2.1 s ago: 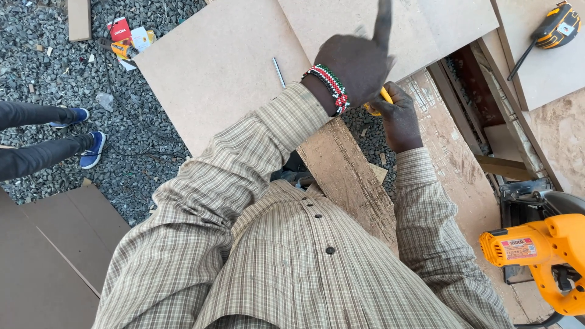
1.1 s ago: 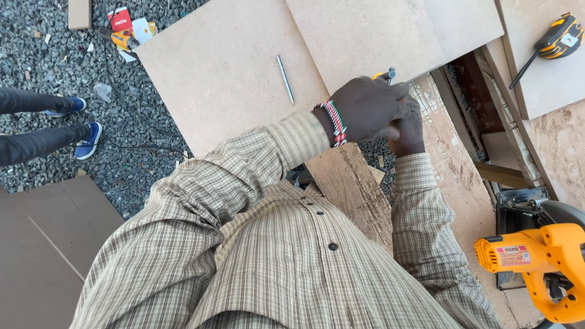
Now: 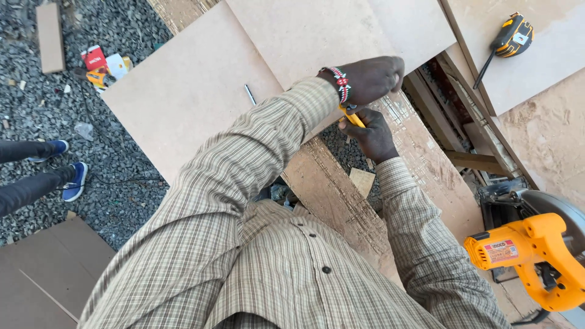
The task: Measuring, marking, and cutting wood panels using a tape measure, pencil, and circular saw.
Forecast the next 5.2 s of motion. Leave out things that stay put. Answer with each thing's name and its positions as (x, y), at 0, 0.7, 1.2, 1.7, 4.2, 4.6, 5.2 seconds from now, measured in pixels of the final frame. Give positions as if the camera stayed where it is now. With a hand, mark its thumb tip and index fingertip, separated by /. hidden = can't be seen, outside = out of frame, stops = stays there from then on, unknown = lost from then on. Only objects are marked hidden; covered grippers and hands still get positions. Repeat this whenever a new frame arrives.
yellow C-clamp: (353, 117) (351, 103) stops
silver pencil: (250, 96) (250, 96) (250, 96) (250, 96) (250, 96) (250, 96) (357, 25)
left hand: (391, 76)/(390, 93) (303, 19)/(305, 13) (229, 7)/outside (218, 13)/outside outside (231, 58)/(247, 55) (336, 15)/(338, 15)

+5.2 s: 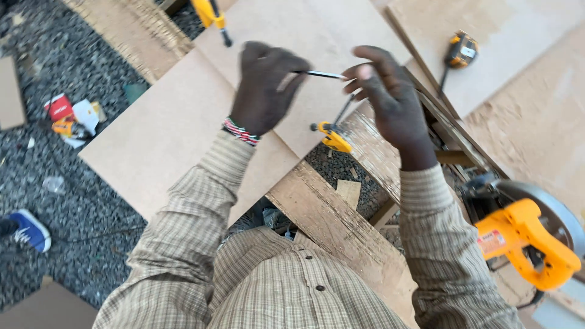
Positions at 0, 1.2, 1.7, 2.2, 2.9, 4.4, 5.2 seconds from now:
silver pencil: (324, 75) (467, 75) (467, 75) (467, 75) hidden hidden hidden
orange circular saw: (523, 233) (523, 233) (417, 233) (327, 233) (305, 226) (283, 198) (271, 189)
left hand: (306, 72)/(308, 71) (186, 177)/(160, 160) (186, 177)/(161, 157) (235, 167)/(239, 155) (327, 226)/(337, 196) (191, 121)/(137, 98) (183, 113)/(145, 106)

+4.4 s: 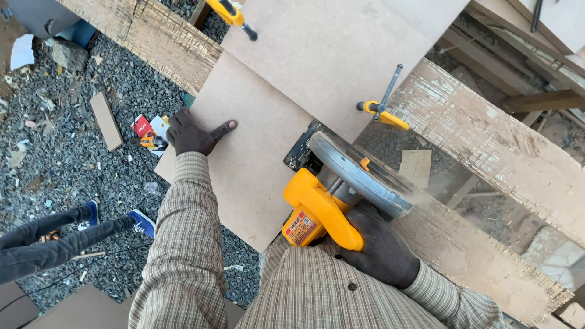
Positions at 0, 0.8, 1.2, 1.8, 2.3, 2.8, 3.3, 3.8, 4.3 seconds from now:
orange circular saw: (334, 192) (319, 184) (311, 186) (306, 174) (309, 177) (332, 185) (347, 204) (335, 197) (318, 177)
left hand: (234, 124)/(185, 113) (226, 118)/(193, 119) (225, 120)/(189, 112) (226, 115)/(189, 111) (228, 115)/(188, 99) (335, 195)/(325, 168) (349, 195)/(335, 183) (311, 211)/(317, 165) (216, 131)/(186, 126)
right hand: (334, 246)/(339, 230) (323, 236)/(324, 218) (311, 236)/(317, 217) (302, 222)/(309, 211) (305, 220)/(312, 205) (349, 251)/(364, 214) outside (339, 253)/(352, 216) (321, 229)/(329, 212)

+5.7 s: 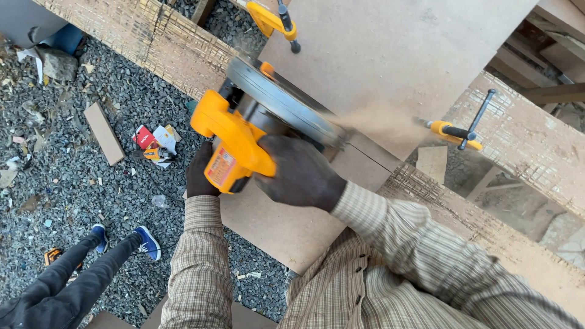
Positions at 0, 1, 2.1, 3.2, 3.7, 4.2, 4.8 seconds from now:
orange circular saw: (251, 126) (190, 95) outside outside outside outside outside
square MDF panel: (283, 201) (272, 208) (270, 243) (294, 279) (310, 264) (369, 270) (441, 202)
left hand: (242, 158)/(220, 148) (233, 157)/(204, 131) (183, 240)/(185, 256) (186, 304)/(204, 309) (207, 263)/(210, 274) (280, 223)/(263, 228) (413, 246)/(383, 224)
right hand: (254, 173)/(256, 156) (182, 127)/(189, 111) outside unknown

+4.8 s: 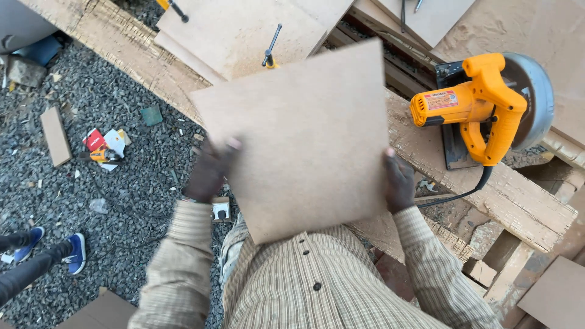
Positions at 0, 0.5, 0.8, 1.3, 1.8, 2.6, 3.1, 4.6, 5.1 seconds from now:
black and yellow tape measure: hidden hidden outside (364, 6) (337, 187) (263, 206) (253, 205) hidden (224, 97)
square MDF panel: (302, 142) (337, 168) (336, 164) (339, 157) (339, 157) (339, 157) (339, 157) (347, 160) (368, 164)
left hand: (240, 137)/(233, 135) (292, 141)/(274, 126) (284, 145)/(270, 130) (282, 134)/(278, 124) (350, 201)/(339, 182) (275, 201)/(271, 204) (267, 196)/(268, 194) (233, 99)/(213, 92) (224, 87)/(208, 76)
right hand: (390, 155)/(382, 170) (397, 184)/(400, 200) outside (360, 33)/outside (345, 182)/(339, 182) (416, 176)/(418, 181) (412, 173)/(412, 184) (397, 150)/(410, 158) (418, 139)/(422, 143)

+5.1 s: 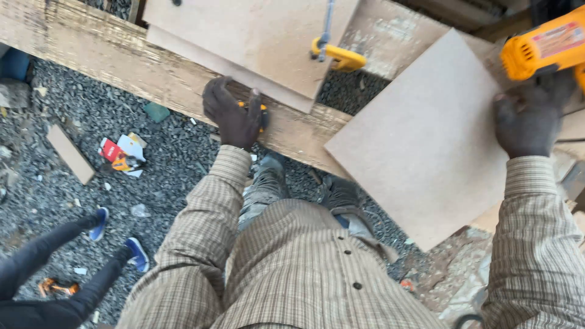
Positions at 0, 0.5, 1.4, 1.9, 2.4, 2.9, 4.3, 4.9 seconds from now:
yellow C-clamp: (336, 55) (309, 59) (329, 61) (328, 59) (326, 56) (342, 66) (433, 155) (433, 155)
black and yellow tape measure: (256, 115) (223, 120) stops
stacked MDF boards: (256, 41) (256, 41) (256, 41) (256, 41) (256, 41) (256, 41) (236, 19) (257, 20)
left hand: (248, 98)/(224, 89) outside outside outside outside outside outside outside
right hand: (502, 102)/(507, 105) (318, 44)/(306, 27) (376, 63)/(383, 33) (267, 31)/(295, 48) (316, 93)/(341, 30) (331, 65)/(336, 56) (312, 78)/(325, 83) (307, 49)/(311, 60)

